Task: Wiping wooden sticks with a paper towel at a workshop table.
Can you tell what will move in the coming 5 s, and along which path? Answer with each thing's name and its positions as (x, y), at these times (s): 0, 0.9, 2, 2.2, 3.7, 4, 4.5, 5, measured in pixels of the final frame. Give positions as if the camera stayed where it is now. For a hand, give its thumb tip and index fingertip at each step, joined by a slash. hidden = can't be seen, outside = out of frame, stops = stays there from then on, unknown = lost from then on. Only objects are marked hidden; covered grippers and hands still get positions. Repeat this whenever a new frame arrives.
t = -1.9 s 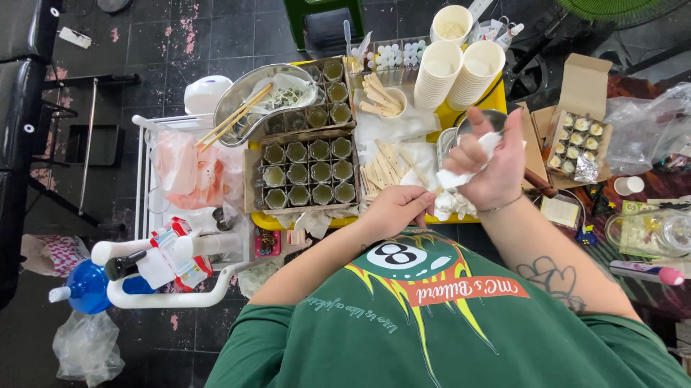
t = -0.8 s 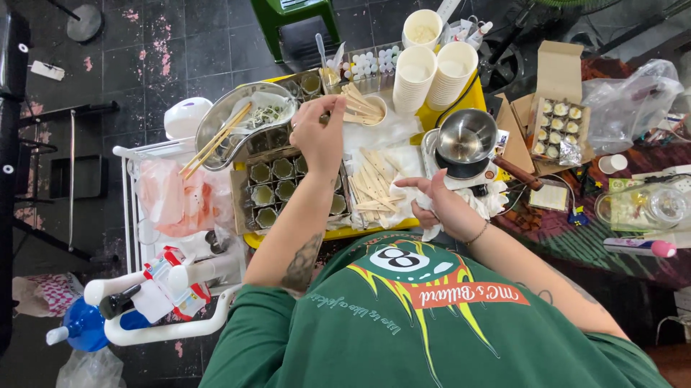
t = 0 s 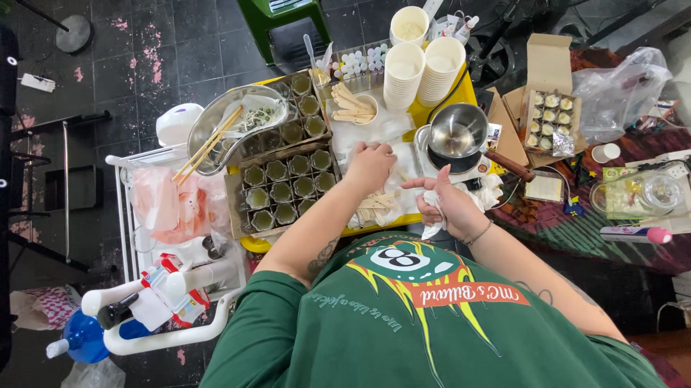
white paper towel: (432, 211) (417, 181) (440, 187) (434, 195) (434, 207) (437, 204) (436, 206) (428, 188)
flat wooden stick: hidden (383, 158) (427, 193) (441, 169) (348, 116) hidden hidden hidden
left hand: (386, 170)/(392, 164) (380, 183)/(381, 172) (413, 214)/(405, 202) (407, 216)/(394, 192) (351, 123)/(335, 115) (366, 173)/(368, 171) (364, 169)/(366, 169) (366, 165)/(363, 152)
right hand: (447, 163)/(402, 190) (418, 165)/(417, 149) (483, 138)/(434, 152) (471, 145)/(423, 162) (453, 158)/(411, 182) (455, 152)/(415, 179) (449, 159)/(413, 186) (425, 165)/(420, 168)

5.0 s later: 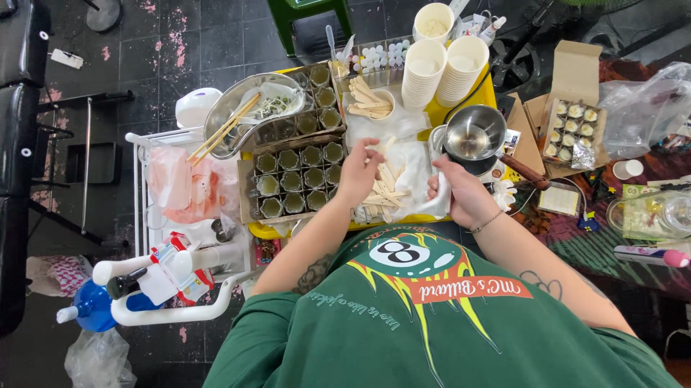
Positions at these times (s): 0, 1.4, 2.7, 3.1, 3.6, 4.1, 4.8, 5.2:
white paper towel: (439, 185) (420, 165) (504, 136) (443, 170) (428, 184) (421, 198) (419, 197) (430, 194)
flat wooden stick: (383, 149) (418, 163) (445, 190) (437, 175) (407, 190) (403, 196) (398, 186) (355, 107)
left hand: (380, 157)/(378, 144) (410, 182)/(408, 184) (429, 211)/(425, 214) (424, 195)/(424, 200) (417, 197)/(410, 181) (415, 203)/(406, 194) (380, 176)/(378, 169) (354, 110)/(350, 114)
right hand: (438, 161)/(433, 165) (430, 171)/(422, 143) (524, 107)/(505, 119) (469, 131)/(432, 134) (458, 150)/(407, 169) (436, 164)/(397, 176) (430, 166)/(393, 179) (441, 163)/(402, 177)

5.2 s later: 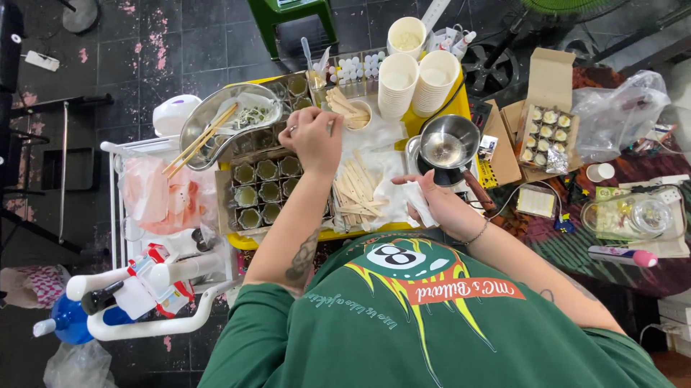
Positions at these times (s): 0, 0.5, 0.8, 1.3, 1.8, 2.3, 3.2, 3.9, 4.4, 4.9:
white paper towel: (418, 202) (416, 202) (416, 203) (419, 197) (411, 176) (415, 182) (439, 170) (409, 204) (424, 207) (436, 204)
flat wooden stick: hidden hidden hidden (361, 146) (384, 178) (407, 205) (421, 202) (391, 198) (351, 113) hidden
left hand: (341, 117)/(336, 122) (352, 152)/(362, 150) (358, 165)/(366, 162) (344, 165)/(353, 158) (383, 196)/(386, 191) (403, 213)/(400, 216) (408, 220)/(404, 208) (395, 197)/(398, 184) (342, 111)/(338, 111) (345, 125)/(354, 108)
right hand: (428, 170)/(390, 185) (428, 170)/(390, 187) (427, 172)/(389, 192) (427, 174)/(399, 182) (415, 165)/(399, 155) (435, 152)/(408, 169) (464, 134)/(426, 153) (421, 169)/(390, 200) (438, 177)/(397, 198) (453, 172)/(409, 198)

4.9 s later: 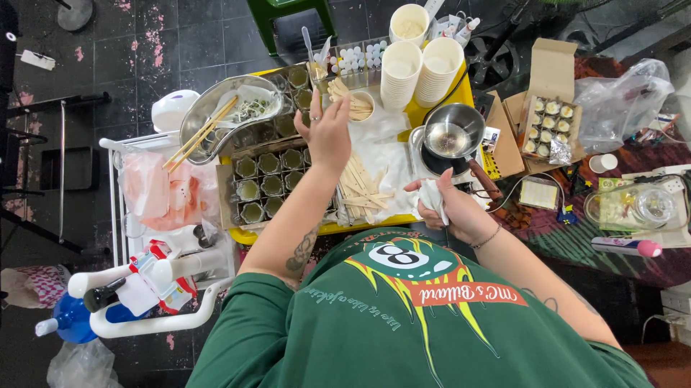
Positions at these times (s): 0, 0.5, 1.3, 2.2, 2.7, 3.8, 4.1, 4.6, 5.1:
white paper towel: (432, 198) (427, 196) (424, 189) (411, 170) (434, 168) (405, 187) (407, 188) (418, 190) (421, 181)
flat wooden stick: hidden hidden (364, 156) (400, 169) (412, 197) (397, 174) (391, 171) (347, 95) hidden
left hand: (339, 120)/(348, 103) (372, 192)/(370, 186) (364, 164)/(365, 156) (397, 191)/(394, 192) (410, 203)/(411, 206) (392, 177)/(396, 168) (379, 158)/(380, 153) (339, 91)/(338, 95) (368, 168)/(373, 164)
right hand: (449, 166)/(405, 193) (440, 166)/(400, 192) (437, 166)/(401, 189) (432, 149)/(392, 151) (453, 136)/(435, 170) (393, 192)/(403, 208) (395, 191)/(407, 210) (406, 190)/(417, 210) (412, 180)/(413, 198)

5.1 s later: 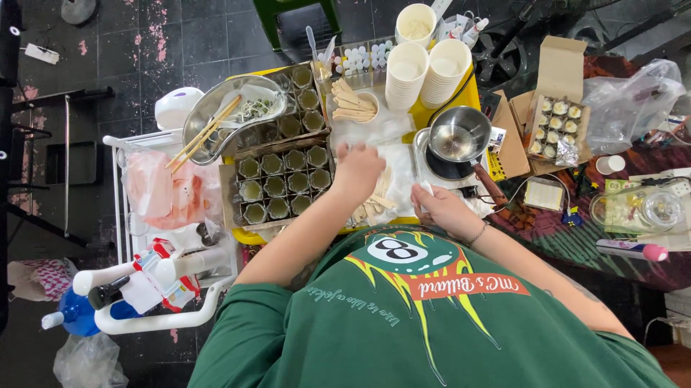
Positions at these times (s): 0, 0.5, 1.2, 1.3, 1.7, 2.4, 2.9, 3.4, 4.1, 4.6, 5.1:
white paper towel: (424, 190) (422, 190) (425, 192) (427, 201) (419, 182) (447, 172) (464, 167) (434, 192) (410, 212) (409, 209) (424, 204)
flat wooden stick: hidden hidden (370, 175) (373, 170) (414, 186) (425, 203) (424, 216) (441, 177) (400, 200) (393, 198) (357, 107)
left hand: (372, 174)/(377, 170) (365, 194)/(363, 189) (371, 183)/(368, 182) (371, 177)/(368, 175) (399, 199)/(400, 203) (413, 207)/(412, 214) (417, 237)/(433, 215) (415, 228)/(397, 199) (399, 197)/(397, 191) (395, 201)/(394, 197) (356, 108)/(350, 111)
right hand: (416, 188)/(416, 206) (414, 184)/(413, 204) (420, 181)/(415, 201) (427, 178)/(413, 192) (443, 156)/(408, 155) (469, 144)/(440, 168) (488, 137)/(460, 159) (475, 162)/(415, 188) (416, 188)/(399, 218) (423, 177)/(393, 211) (445, 171)/(410, 206)

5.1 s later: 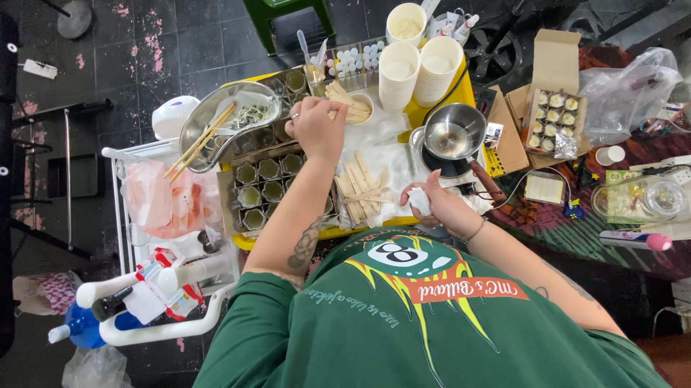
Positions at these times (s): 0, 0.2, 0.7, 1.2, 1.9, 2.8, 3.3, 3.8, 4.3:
bunch of wooden sticks: (349, 102) (350, 100) (350, 101) (348, 91) (349, 84) (365, 81) (350, 86) (346, 88) (344, 86)
left hand: (348, 109)/(341, 112) (353, 108)/(340, 97) (365, 109)/(348, 109) (363, 84)/(335, 91) (361, 89)/(343, 79) (373, 88)/(362, 85) (361, 91)/(359, 83) (360, 90)/(351, 82) (362, 96)/(341, 85)

